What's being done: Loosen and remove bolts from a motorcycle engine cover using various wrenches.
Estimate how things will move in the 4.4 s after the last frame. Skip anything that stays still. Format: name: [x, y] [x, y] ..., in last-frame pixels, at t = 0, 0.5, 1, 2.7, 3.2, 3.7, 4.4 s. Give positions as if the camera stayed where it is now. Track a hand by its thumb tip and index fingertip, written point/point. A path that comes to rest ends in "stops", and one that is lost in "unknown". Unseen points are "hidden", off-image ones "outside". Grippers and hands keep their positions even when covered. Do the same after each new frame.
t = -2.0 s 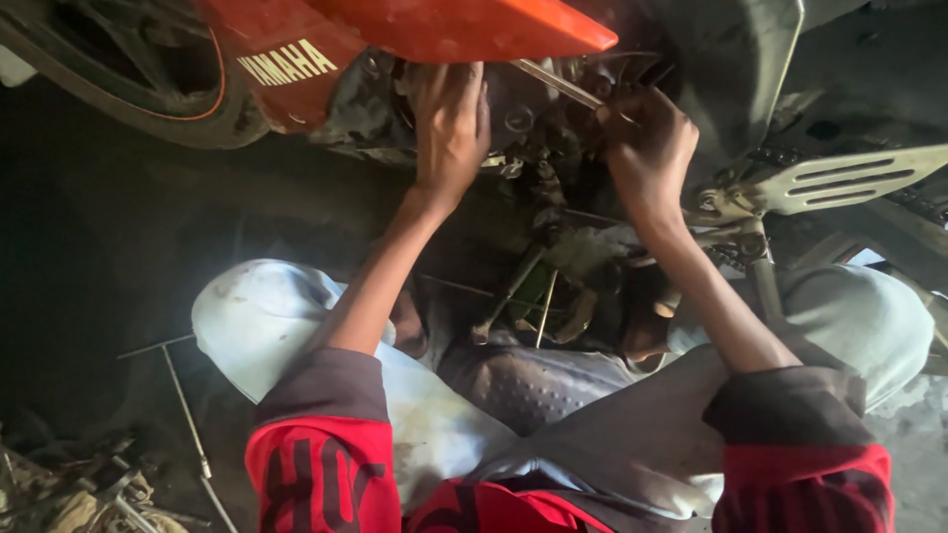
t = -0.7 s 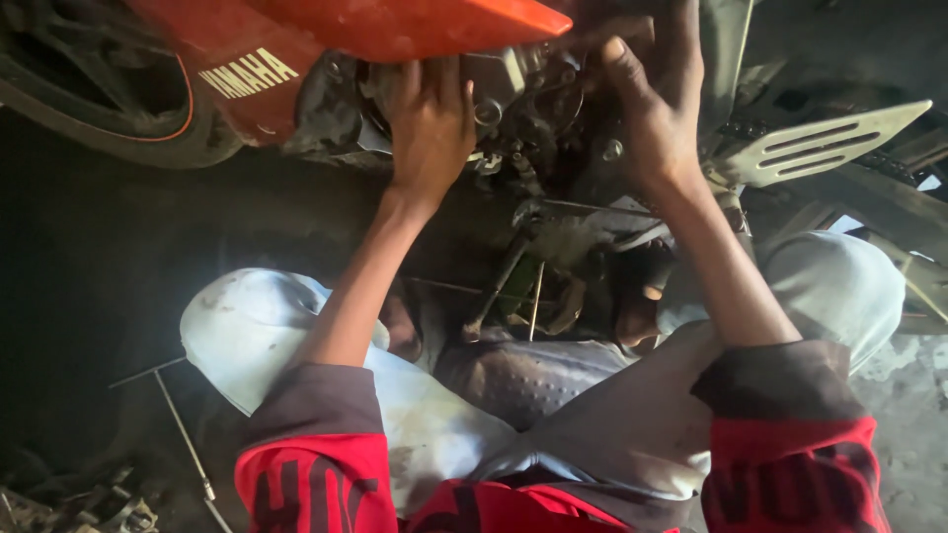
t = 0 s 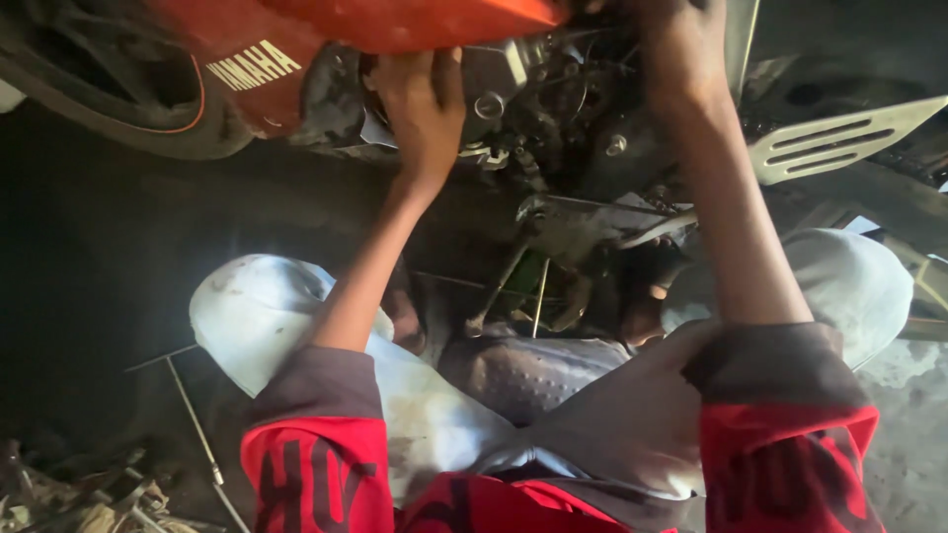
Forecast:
silver double-ended ring spanner: [589, 22] [586, 25] [591, 11] hidden hidden hidden [550, 193]
left hand: [461, 56]/[450, 25] [437, 25]/[397, 5] [448, 27]/[429, 14] [471, 60]/[445, 28] [468, 62]/[447, 27] [457, 49]/[433, 19] [506, 110]/[505, 77]

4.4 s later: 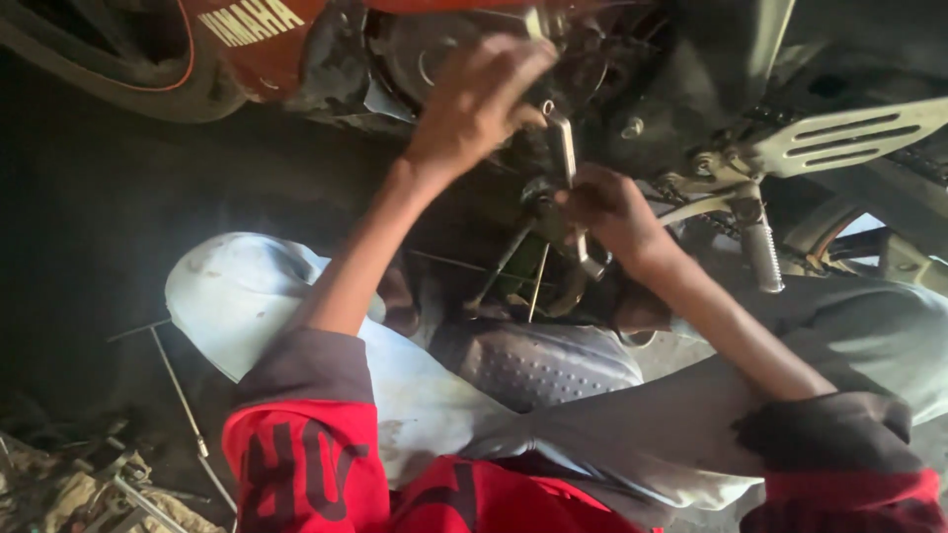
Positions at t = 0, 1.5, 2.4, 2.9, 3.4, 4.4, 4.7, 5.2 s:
silver double-ended ring spanner: [572, 185] [550, 212] [561, 194] hidden hidden hidden hidden hidden
long steel T-handle socket wrench: [538, 283] [538, 283] [538, 283] [538, 283] [538, 283] [537, 330] [503, 319] [442, 226]
left hand: [538, 92]/[543, 56] [457, 5]/outside [461, 16]/[438, 23] unknown
right hand: [562, 198]/[564, 201] [535, 219]/[544, 226] [549, 187]/[551, 190] [581, 296]/[579, 275] [565, 287]/[558, 272] [595, 381]/[574, 327] [488, 465]/[477, 436] [428, 337]/[448, 322]

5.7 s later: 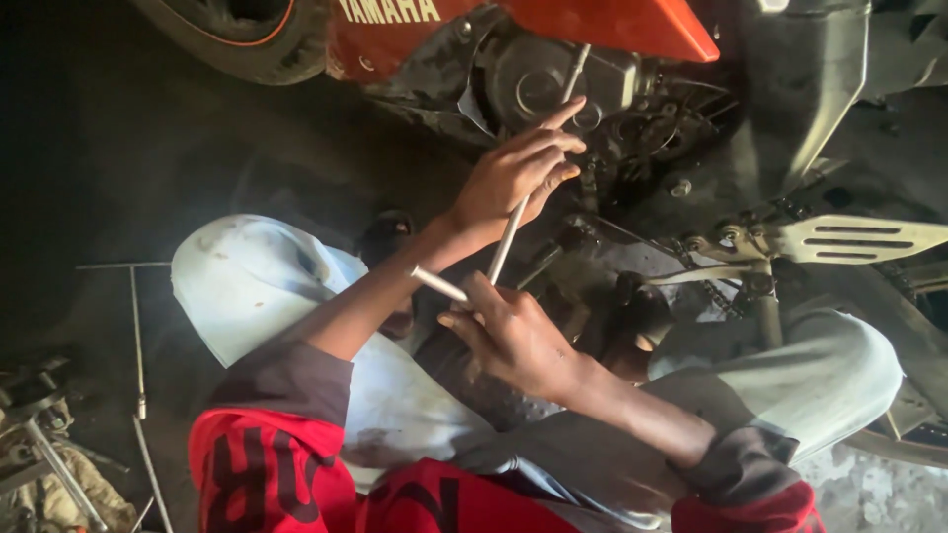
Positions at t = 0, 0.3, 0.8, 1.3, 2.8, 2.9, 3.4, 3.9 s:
long steel T-handle socket wrench: [515, 219] [515, 217] [510, 188] [501, 171] [573, 204] [590, 203] [635, 202] [538, 238]
left hand: [573, 168]/[567, 156] [572, 165]/[567, 155] [571, 116]/[579, 115] [540, 64]/[523, 36] [629, 92]/[626, 80] [634, 95]/[634, 77] [589, 138]/[619, 116] [589, 156]/[574, 128]
right hand: [449, 322]/[473, 315] [449, 316]/[473, 307] [473, 284]/[452, 225] [448, 191]/[456, 194] [527, 281]/[579, 210] [553, 286]/[601, 197] [535, 249]/[577, 203] [524, 220]/[536, 201]

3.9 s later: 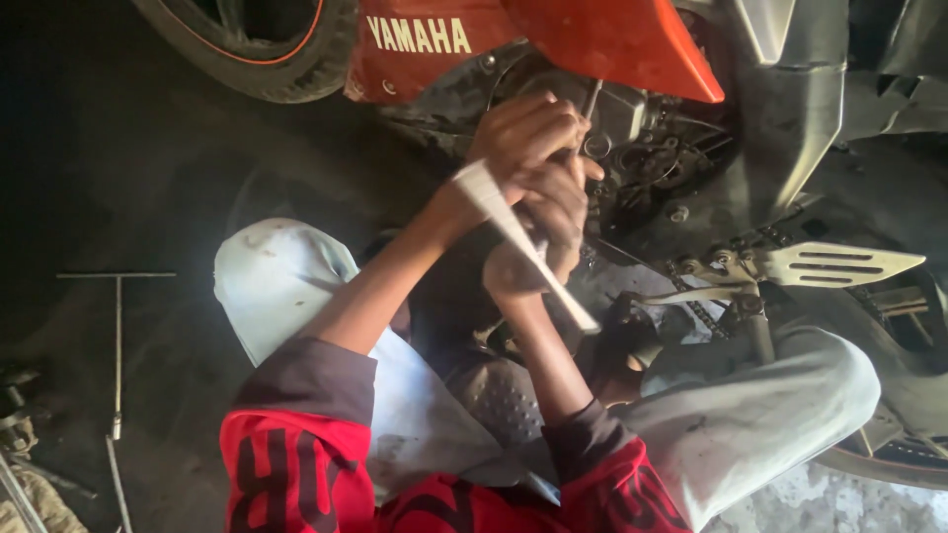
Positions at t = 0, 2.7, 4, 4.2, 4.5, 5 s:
long steel T-handle socket wrench: [536, 234] [543, 213] [556, 233] [587, 231] [581, 238] [606, 261]
left hand: [586, 165]/[573, 138] [594, 171]/[582, 153] [596, 164]/[591, 152] [593, 188]/[623, 160] [597, 179]/[622, 156] [593, 194]/[637, 167]
right hand: [526, 212]/[537, 197] [885, 5]/[896, 15] [546, 221]/[568, 204] [573, 205]/[587, 206] [589, 204]/[591, 199] [593, 204]/[595, 196]

